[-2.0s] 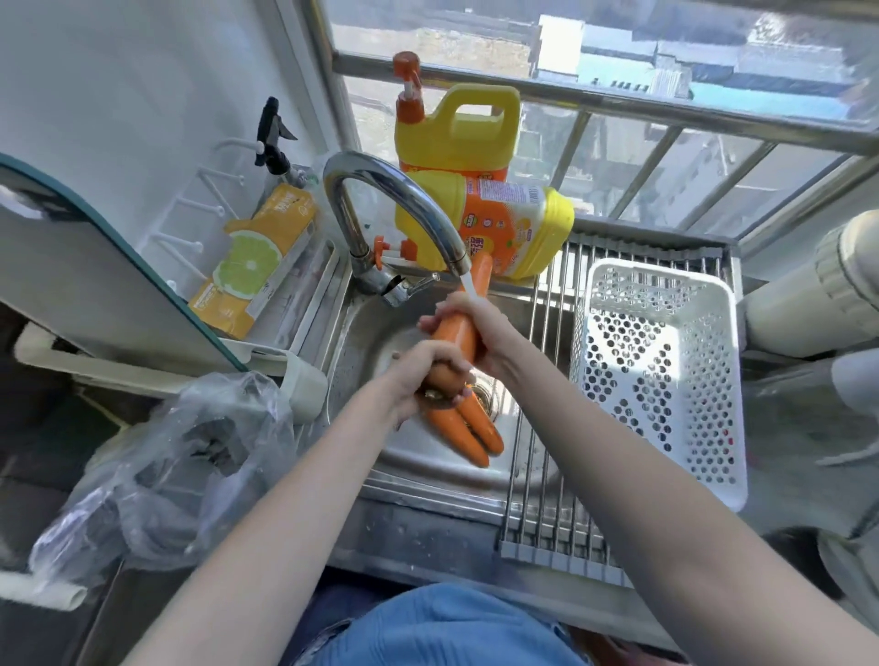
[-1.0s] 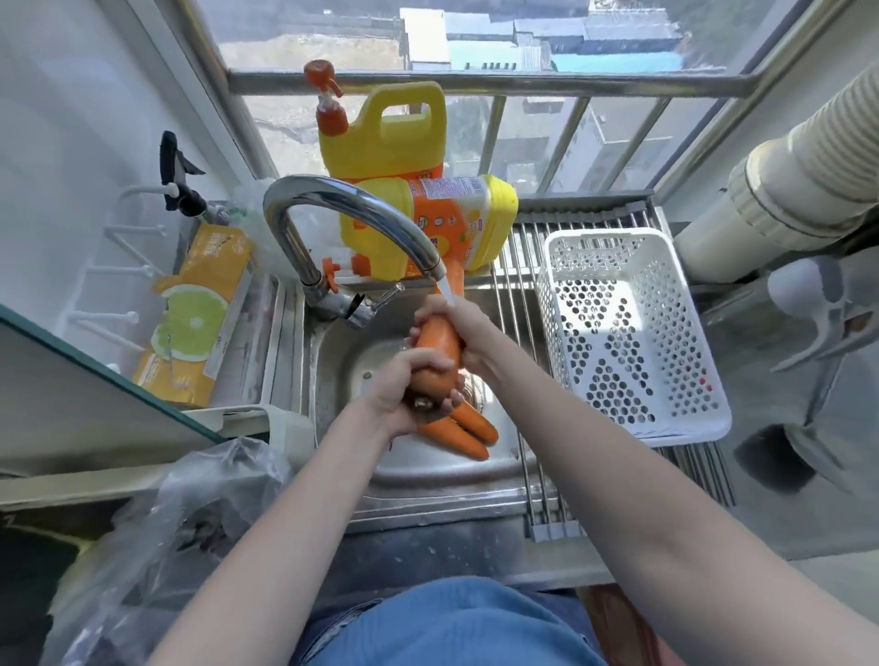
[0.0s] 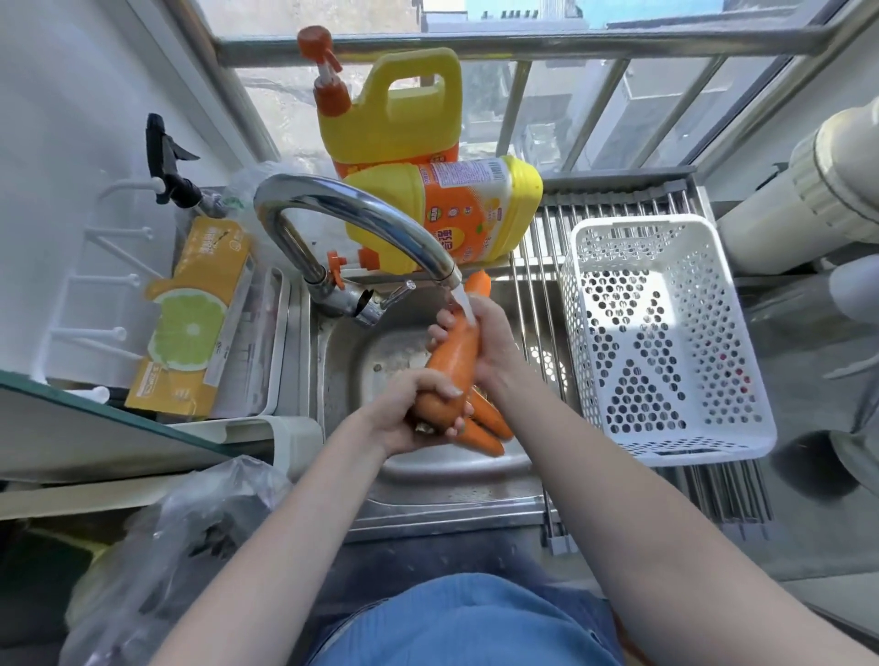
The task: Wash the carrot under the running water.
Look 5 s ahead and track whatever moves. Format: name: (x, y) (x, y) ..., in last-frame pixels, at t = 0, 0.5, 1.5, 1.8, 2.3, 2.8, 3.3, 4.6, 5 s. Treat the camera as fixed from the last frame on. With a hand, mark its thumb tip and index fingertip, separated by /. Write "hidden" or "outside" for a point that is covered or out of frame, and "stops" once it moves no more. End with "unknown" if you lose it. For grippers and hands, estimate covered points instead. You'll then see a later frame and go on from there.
large orange carrot: (459, 349) (454, 320) (482, 342) (471, 347) (476, 331) (463, 368) (460, 360) (464, 343) (460, 324)
left hand: (467, 399)/(475, 399) (471, 389)/(456, 366) (491, 400)/(451, 362) (494, 399)/(493, 395) (459, 383)/(439, 357) (484, 428)/(474, 405) (495, 418)/(483, 406) (489, 388)/(470, 372) (470, 385)/(436, 358)
right hand: (447, 294)/(444, 303) (413, 344)/(445, 307) (527, 287)/(468, 320) (480, 276)/(440, 305) (437, 329)/(447, 326) (454, 287)/(446, 300) (487, 249)/(446, 300) (485, 238)/(457, 273) (460, 269)/(438, 298)

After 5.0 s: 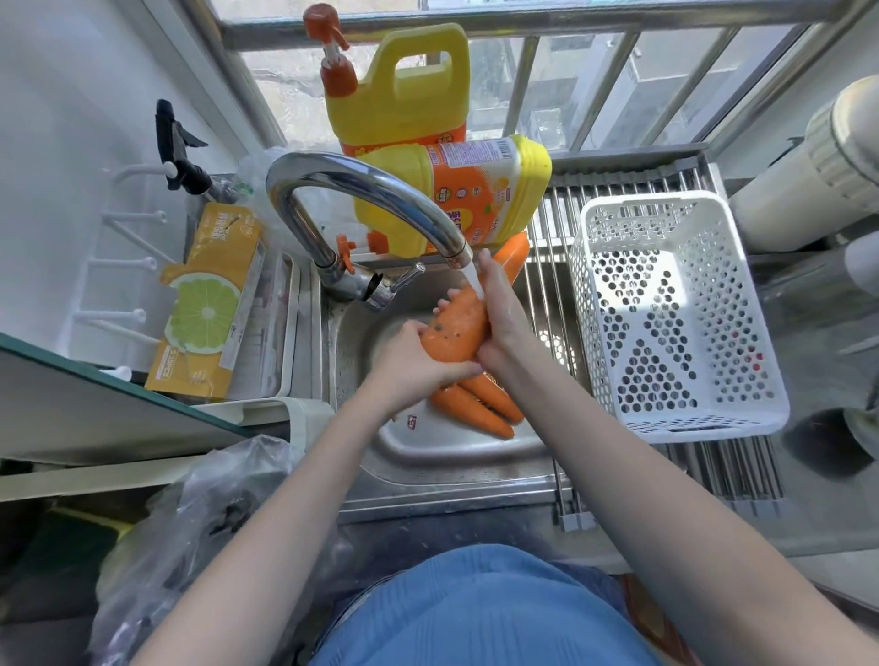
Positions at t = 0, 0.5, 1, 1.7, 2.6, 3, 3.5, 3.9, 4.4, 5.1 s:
large orange carrot: (470, 305) (486, 295) (473, 296) (487, 293) (446, 293) (475, 347) (485, 354) (479, 354) stops
left hand: (482, 365)/(447, 340) (473, 368)/(472, 361) (476, 371)/(478, 356) (481, 366)/(474, 364) (463, 324)/(452, 288) (467, 255)/(474, 284) (464, 259)/(483, 280) (431, 277)/(485, 283) (464, 272)/(485, 286) (452, 254)/(481, 280)
right hand: (469, 250)/(448, 280) (438, 338)/(470, 311) (444, 344)/(457, 306) (450, 315)/(471, 306) (445, 305)/(450, 304) (478, 294)/(454, 332) (487, 284)/(454, 334) (504, 296)/(459, 343) (505, 294)/(464, 343) (465, 282)/(443, 345)

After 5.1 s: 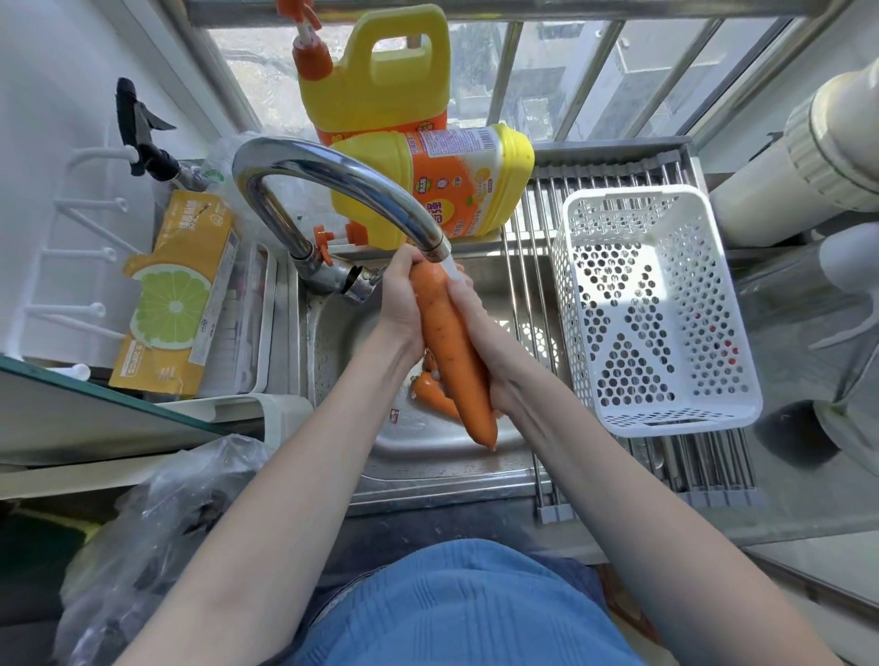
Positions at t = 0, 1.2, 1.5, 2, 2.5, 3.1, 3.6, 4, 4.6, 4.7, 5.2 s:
large orange carrot: (452, 350) (446, 344) (448, 350) (448, 349) (446, 355) (448, 354) (458, 344) (438, 349) (430, 345) (434, 342) (427, 339)
left hand: (431, 246)/(461, 274) (428, 246)/(458, 267) (441, 245)/(466, 275) (440, 247)/(466, 276) (438, 254)/(456, 285) (433, 266)/(473, 319) (439, 271)/(460, 276) (392, 271)/(434, 288) (467, 392)/(448, 393) (466, 389)/(441, 397) (443, 398)/(432, 396)
right hand: (444, 276)/(423, 340) (441, 297)/(440, 295) (442, 283)/(428, 311) (448, 287)/(437, 308) (457, 279)/(429, 334) (435, 306)/(402, 346) (472, 265)/(433, 315) (433, 310)/(448, 298) (412, 268)/(430, 269) (438, 253)/(431, 261) (423, 257)/(425, 261)

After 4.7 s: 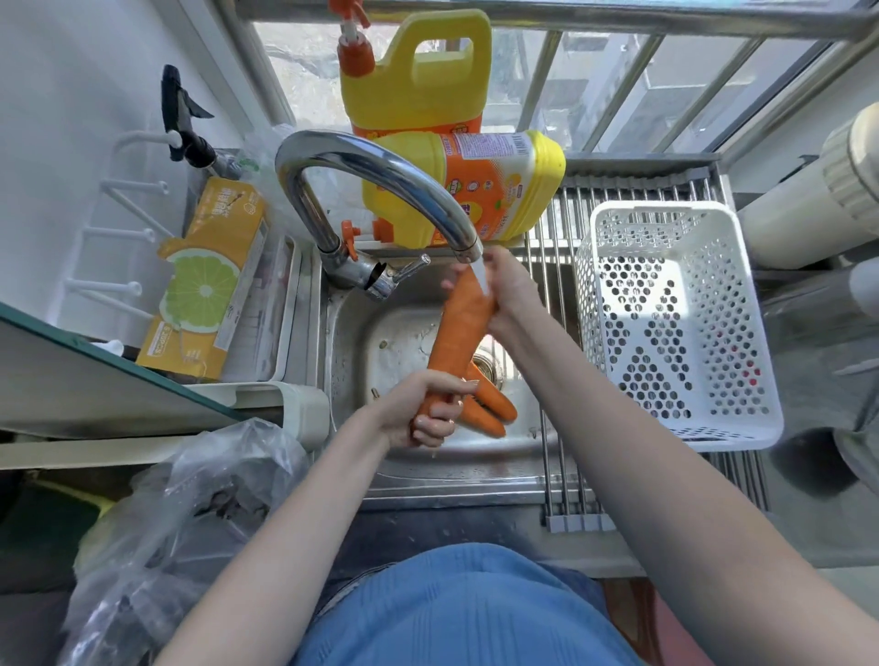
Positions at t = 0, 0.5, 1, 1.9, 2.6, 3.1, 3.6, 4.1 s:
large orange carrot: (455, 343) (448, 340) (452, 354) (457, 313) (467, 314) (473, 313) (470, 307) (465, 328)
left hand: (485, 392)/(460, 398) (459, 399)/(449, 396) (450, 429)/(434, 416) (467, 361)/(459, 357) (459, 359)/(468, 361) (478, 360)/(467, 353) (479, 346)/(468, 350) (460, 371)/(463, 371)
right hand: (464, 255)/(456, 263) (449, 258)/(452, 262) (445, 282)/(454, 284) (422, 302)/(438, 307) (436, 289)/(484, 308) (440, 299)/(449, 300) (446, 290)/(462, 300) (444, 315)/(480, 310)

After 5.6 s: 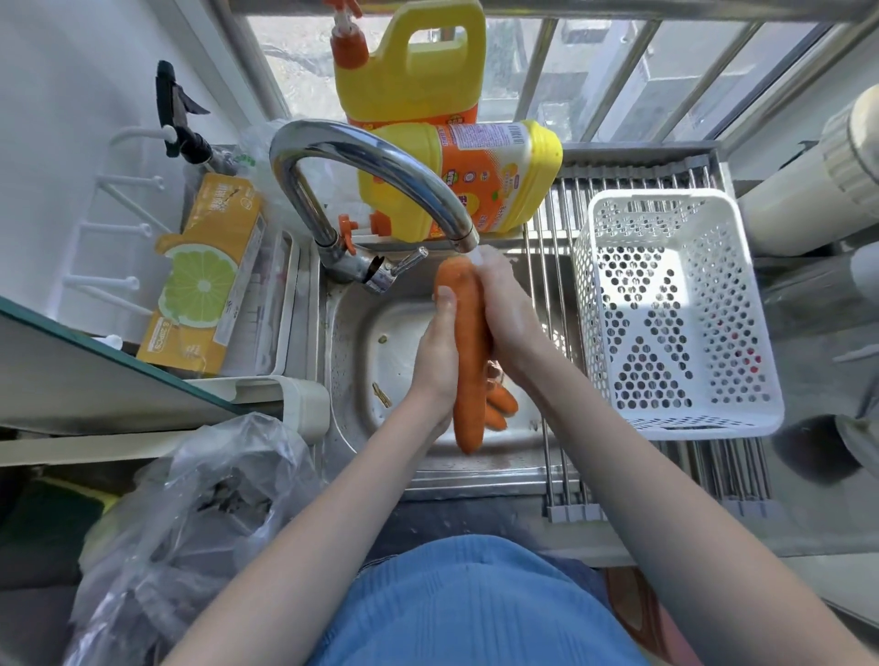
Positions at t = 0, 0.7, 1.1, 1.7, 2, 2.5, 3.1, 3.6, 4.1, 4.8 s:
large orange carrot: (468, 350) (460, 343) (462, 333) (450, 338) (449, 337) (470, 346) (466, 337) (462, 348) (453, 355) (465, 340)
left hand: (448, 279)/(490, 313) (419, 295)/(468, 329) (421, 284)/(472, 326) (412, 289)/(454, 338) (419, 307)/(446, 350) (444, 284)/(478, 330) (441, 265)/(469, 307) (466, 249)/(489, 302) (440, 265)/(492, 301) (441, 244)/(486, 292)
right hand: (471, 253)/(451, 270) (441, 294)/(470, 274) (473, 249)/(478, 261) (474, 262)/(465, 273) (449, 268)/(449, 278) (474, 246)/(465, 262) (484, 243)/(473, 280) (489, 242)/(474, 247) (447, 269)/(452, 276) (467, 225)/(455, 247)

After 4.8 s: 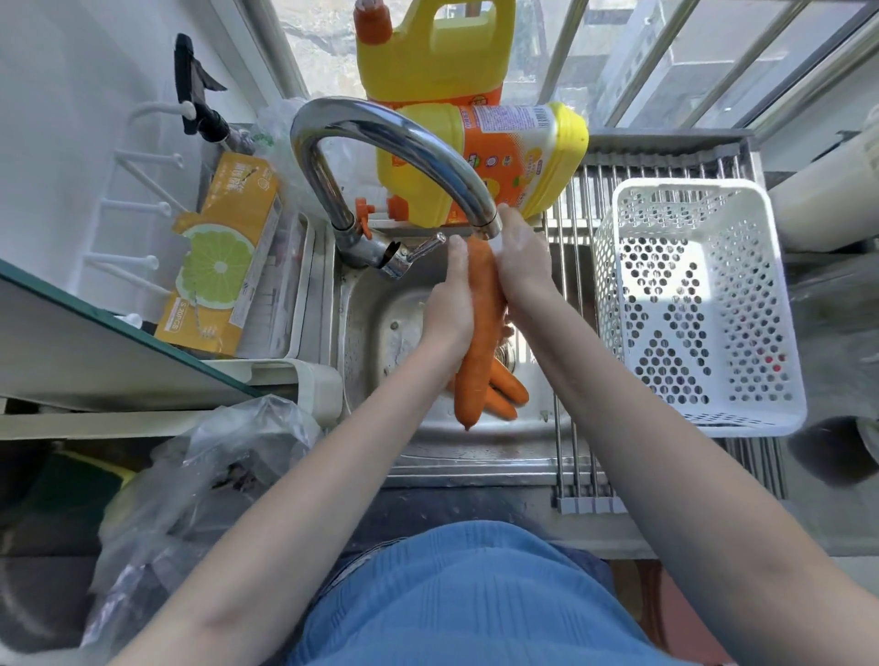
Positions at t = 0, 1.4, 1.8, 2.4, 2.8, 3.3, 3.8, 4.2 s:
large orange carrot: (481, 330) (466, 324) (461, 310) (466, 333) (480, 338) (473, 326) (458, 334) (472, 335)
left hand: (461, 231)/(504, 281) (497, 357)/(488, 339) (484, 308)/(458, 297) (440, 251)/(516, 311) (455, 272)/(509, 325) (474, 253)/(520, 311) (451, 259)/(503, 338) (461, 256)/(514, 310)
right hand: (487, 211)/(474, 234) (514, 218)/(472, 250) (492, 240)/(469, 255) (460, 289)/(475, 244) (508, 231)/(476, 264) (479, 272)/(504, 238) (470, 254)/(470, 255) (490, 239)/(480, 257)

